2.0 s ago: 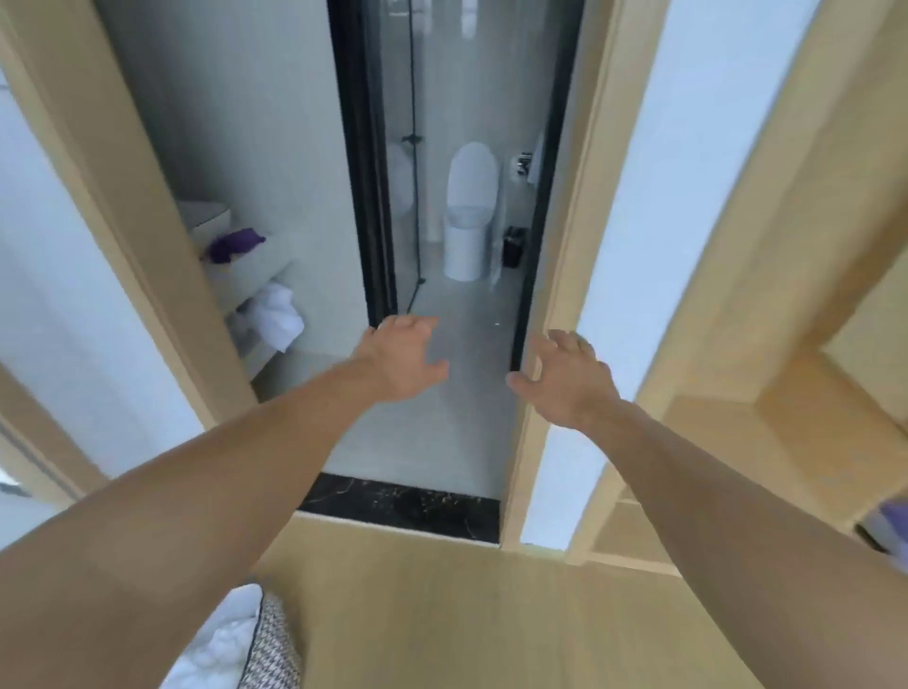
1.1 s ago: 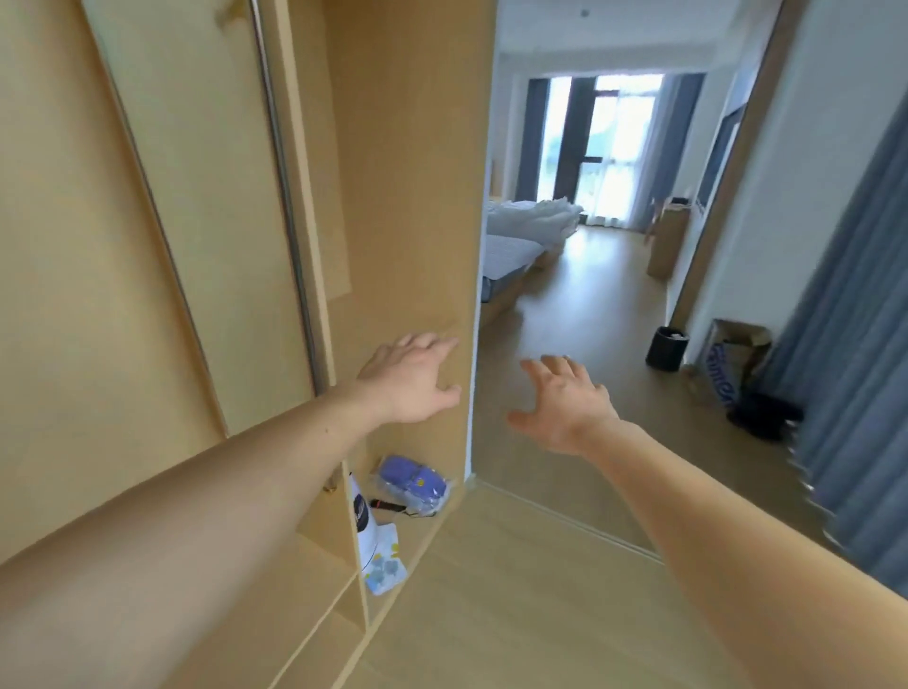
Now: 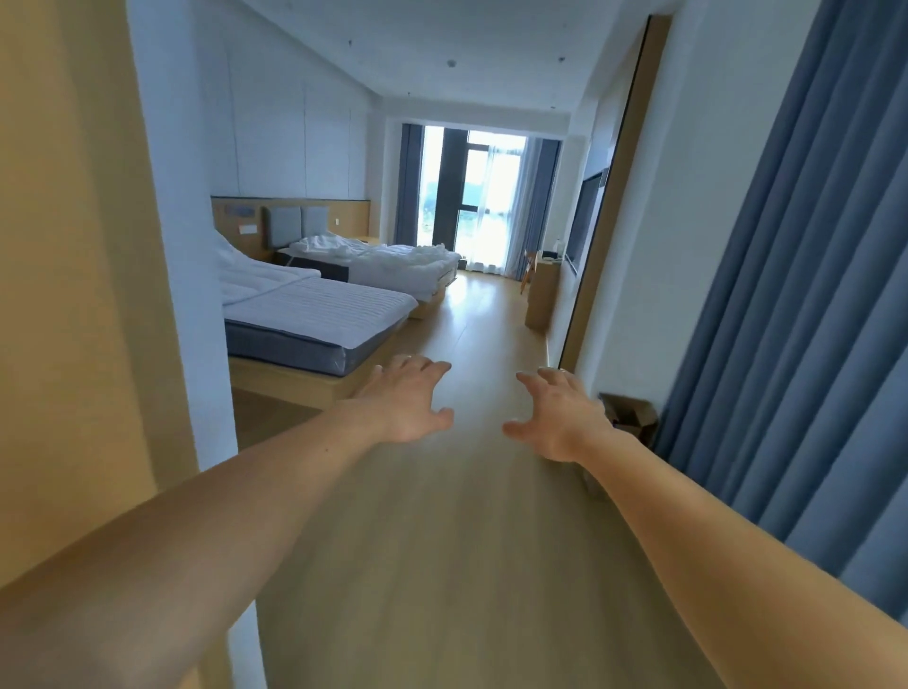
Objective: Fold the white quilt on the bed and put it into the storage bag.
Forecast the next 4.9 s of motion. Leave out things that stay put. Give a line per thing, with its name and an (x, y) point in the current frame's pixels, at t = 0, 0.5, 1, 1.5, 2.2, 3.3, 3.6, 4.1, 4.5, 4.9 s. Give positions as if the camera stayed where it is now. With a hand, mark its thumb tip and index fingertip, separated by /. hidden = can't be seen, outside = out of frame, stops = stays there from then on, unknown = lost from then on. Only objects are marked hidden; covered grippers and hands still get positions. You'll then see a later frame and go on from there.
left hand: (452, 408)/(447, 358) (467, 323)/(464, 297) (437, 278)/(431, 262) (436, 253)/(433, 241) (443, 241)/(440, 232) (452, 231)/(449, 225) (447, 229)/(445, 223) (442, 227)/(439, 222) (431, 225)/(427, 221) (419, 222)/(415, 218)
right hand: (504, 421)/(521, 366) (486, 335)/(497, 305) (453, 287)/(459, 268) (447, 260)/(454, 248) (452, 245)/(457, 237) (460, 233)/(463, 229) (455, 231)/(459, 227) (449, 229)/(452, 225) (439, 226)/(440, 221) (427, 222)/(427, 218)

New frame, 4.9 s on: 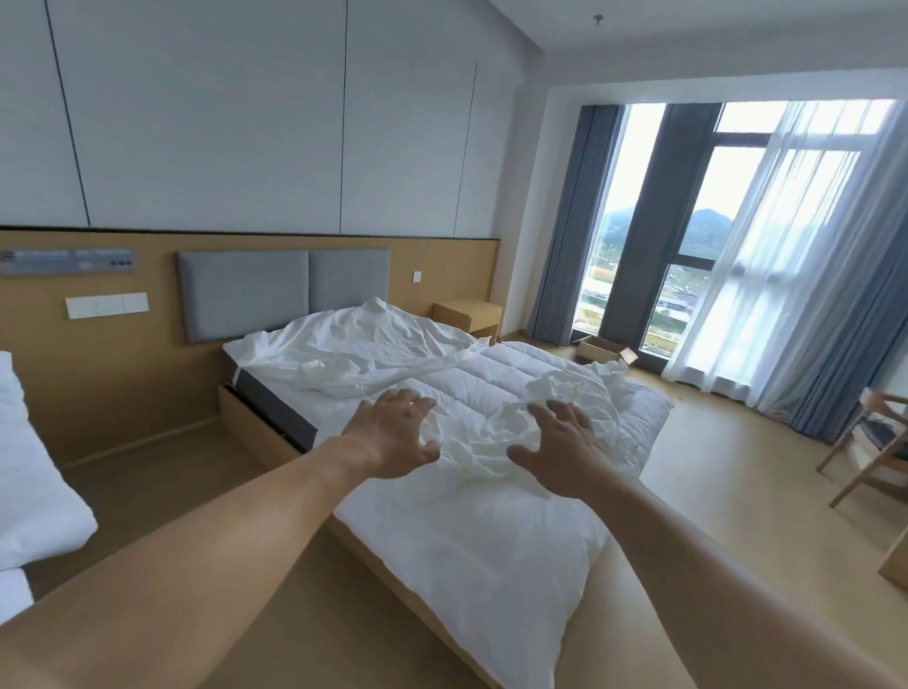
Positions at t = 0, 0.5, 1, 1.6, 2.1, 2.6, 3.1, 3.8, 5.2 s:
white duvet cover with yellow lettering: (560, 408) (560, 408) (560, 408) (527, 448) (535, 456) (543, 455) (547, 459) (528, 424) (534, 445)
left hand: (441, 441)/(432, 394) (432, 369)/(426, 345) (427, 361)/(423, 349) (417, 415)/(407, 404) (469, 402)/(474, 404) (498, 416)/(484, 411) (521, 415)/(516, 427) (459, 426)/(454, 433) (499, 409)/(497, 398)
right hand: (507, 446)/(528, 401) (454, 372)/(467, 349) (446, 370)/(459, 358) (426, 431)/(451, 416) (497, 411)/(498, 415) (518, 434)/(549, 449) (519, 435)/(525, 446) (471, 435)/(467, 449) (518, 419)/(544, 417)

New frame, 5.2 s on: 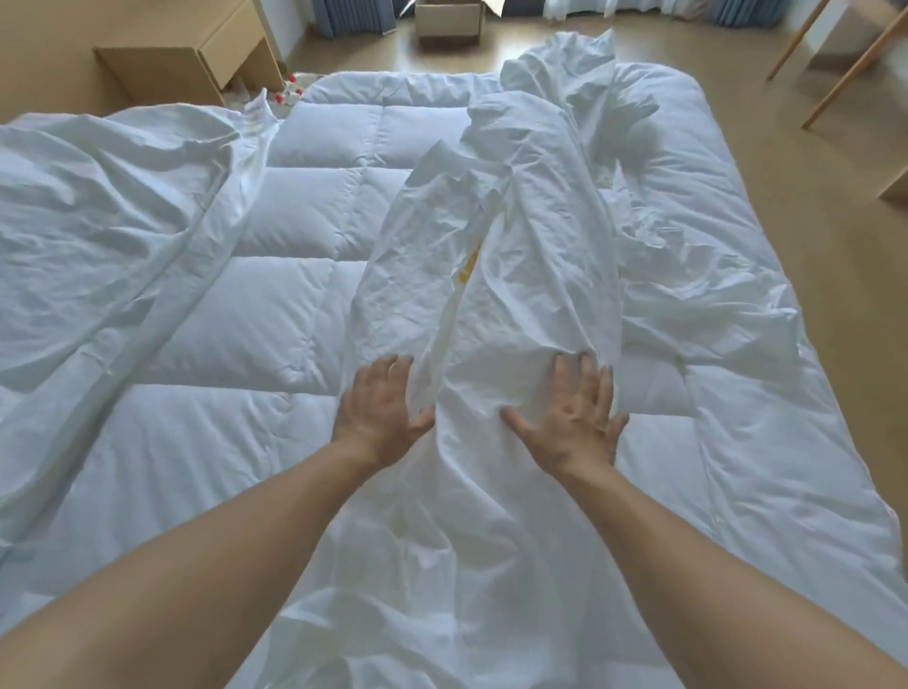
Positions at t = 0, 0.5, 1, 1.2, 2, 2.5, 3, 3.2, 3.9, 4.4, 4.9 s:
white duvet cover with yellow lettering: (504, 334) (495, 326) (480, 309) (468, 344) (420, 643) (452, 591) (482, 481) (498, 432) (516, 392) (437, 535) outside
left hand: (434, 402)/(405, 352) (432, 354)/(396, 347) (423, 312)/(418, 322) (410, 293)/(396, 319) outside outside/(351, 662) (418, 615)/(384, 592) (434, 464)/(402, 415) (472, 389)/(467, 385) (374, 437)/(372, 442) outside
right hand: (506, 407)/(567, 351) (512, 372)/(582, 346) (499, 325)/(525, 314) (492, 322)/(529, 302) outside outside (432, 622)/(482, 579) (475, 483)/(555, 434) (508, 411)/(566, 383) (477, 474)/(560, 407) outside

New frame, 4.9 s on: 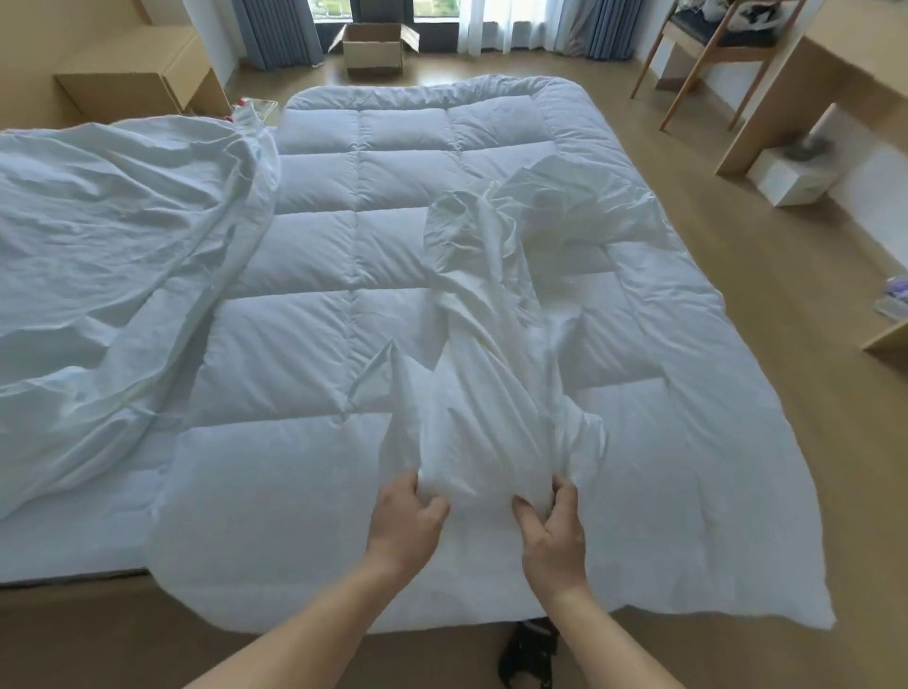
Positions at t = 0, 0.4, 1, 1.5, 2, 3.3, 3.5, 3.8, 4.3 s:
white duvet cover with yellow lettering: (504, 348) (506, 355) (502, 348) (529, 278) (521, 306) (502, 276) (505, 258) (516, 249) (537, 367)
left hand: (440, 504)/(431, 509) (453, 406)/(425, 373) (484, 429)/(417, 405) (507, 302)/(463, 294) (521, 364)/(508, 312) (482, 264)/(472, 262) (492, 217)/(476, 214) (496, 148)/(473, 169) (503, 404)/(460, 405)
right hand: (514, 496)/(533, 476) (524, 451)/(544, 472) (491, 455)/(555, 409) (520, 340)/(569, 295) (517, 417)/(564, 335) (496, 283)/(508, 261) (517, 246)/(518, 228) (534, 211)/(548, 207) (550, 430)/(604, 430)

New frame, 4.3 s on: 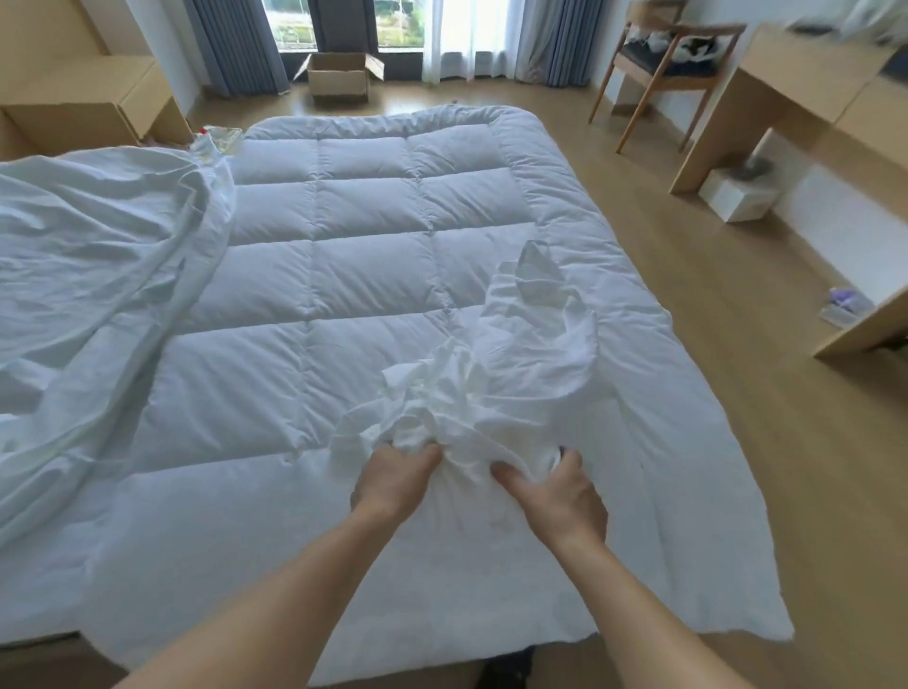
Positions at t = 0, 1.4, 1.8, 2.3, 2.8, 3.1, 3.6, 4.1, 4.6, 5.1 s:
white duvet cover with yellow lettering: (482, 398) (496, 397) (509, 381) (507, 363) (459, 427) (466, 430) (453, 431) (477, 406) (484, 389) (497, 385)
left hand: (447, 438)/(409, 438) (470, 354)/(454, 339) (498, 315)/(464, 304) (501, 252)/(500, 268) (430, 433)/(412, 452) (450, 430)/(453, 401) (443, 438)/(382, 430) (462, 389)/(439, 379) (437, 384)/(405, 364) (485, 347)/(483, 335)
right hand: (495, 461)/(552, 457) (500, 338)/(523, 302) (515, 336)/(562, 293) (508, 243)/(514, 275) (460, 414)/(500, 456) (457, 469)/(473, 474) (462, 445)/(484, 392) (478, 394)/(481, 354) (472, 389)/(502, 344) (491, 388)/(532, 353)

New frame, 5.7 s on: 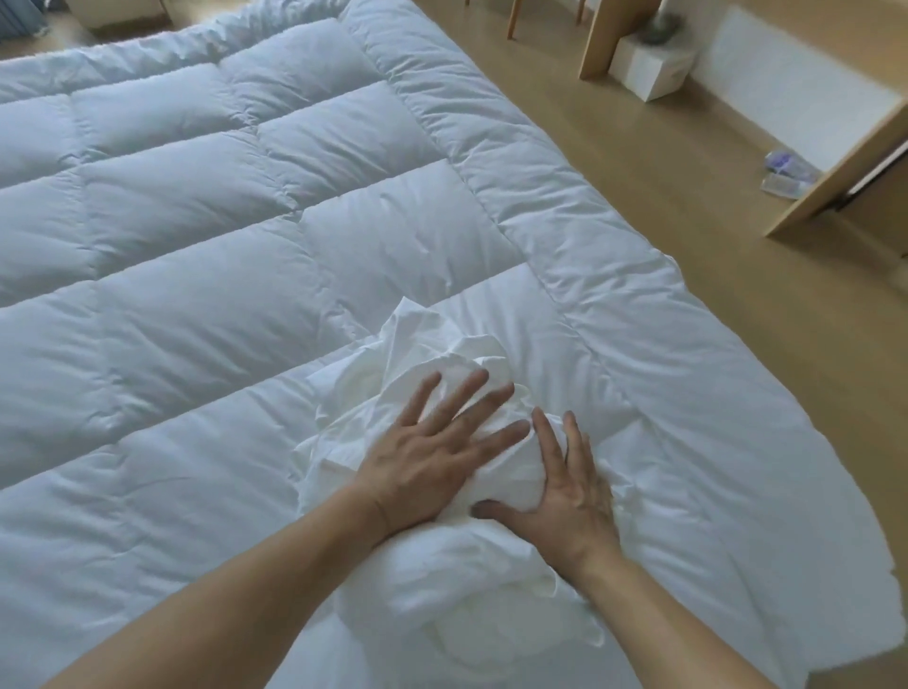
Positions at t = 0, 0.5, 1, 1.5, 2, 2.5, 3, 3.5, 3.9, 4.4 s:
white duvet cover with yellow lettering: (454, 504) (458, 484) (465, 526) (502, 392) (446, 551) (441, 520) (452, 524) (452, 518) (448, 530) (440, 598)
left hand: (475, 444)/(515, 408) (496, 451)/(478, 376) (484, 491)/(462, 393) (512, 364)/(451, 194) (467, 504)/(446, 453) (431, 400)/(392, 384) (496, 418)/(485, 389) (489, 435)/(457, 381) (470, 495)/(457, 395) (461, 601)/(463, 447)
right hand: (475, 511)/(542, 405) (482, 480)/(554, 391) (480, 508)/(550, 414) (503, 374)/(616, 227) (471, 547)/(523, 441) (466, 493)/(523, 408) (466, 495)/(525, 410) (465, 497)/(526, 390) (465, 524)/(505, 411) (450, 639)/(542, 474)

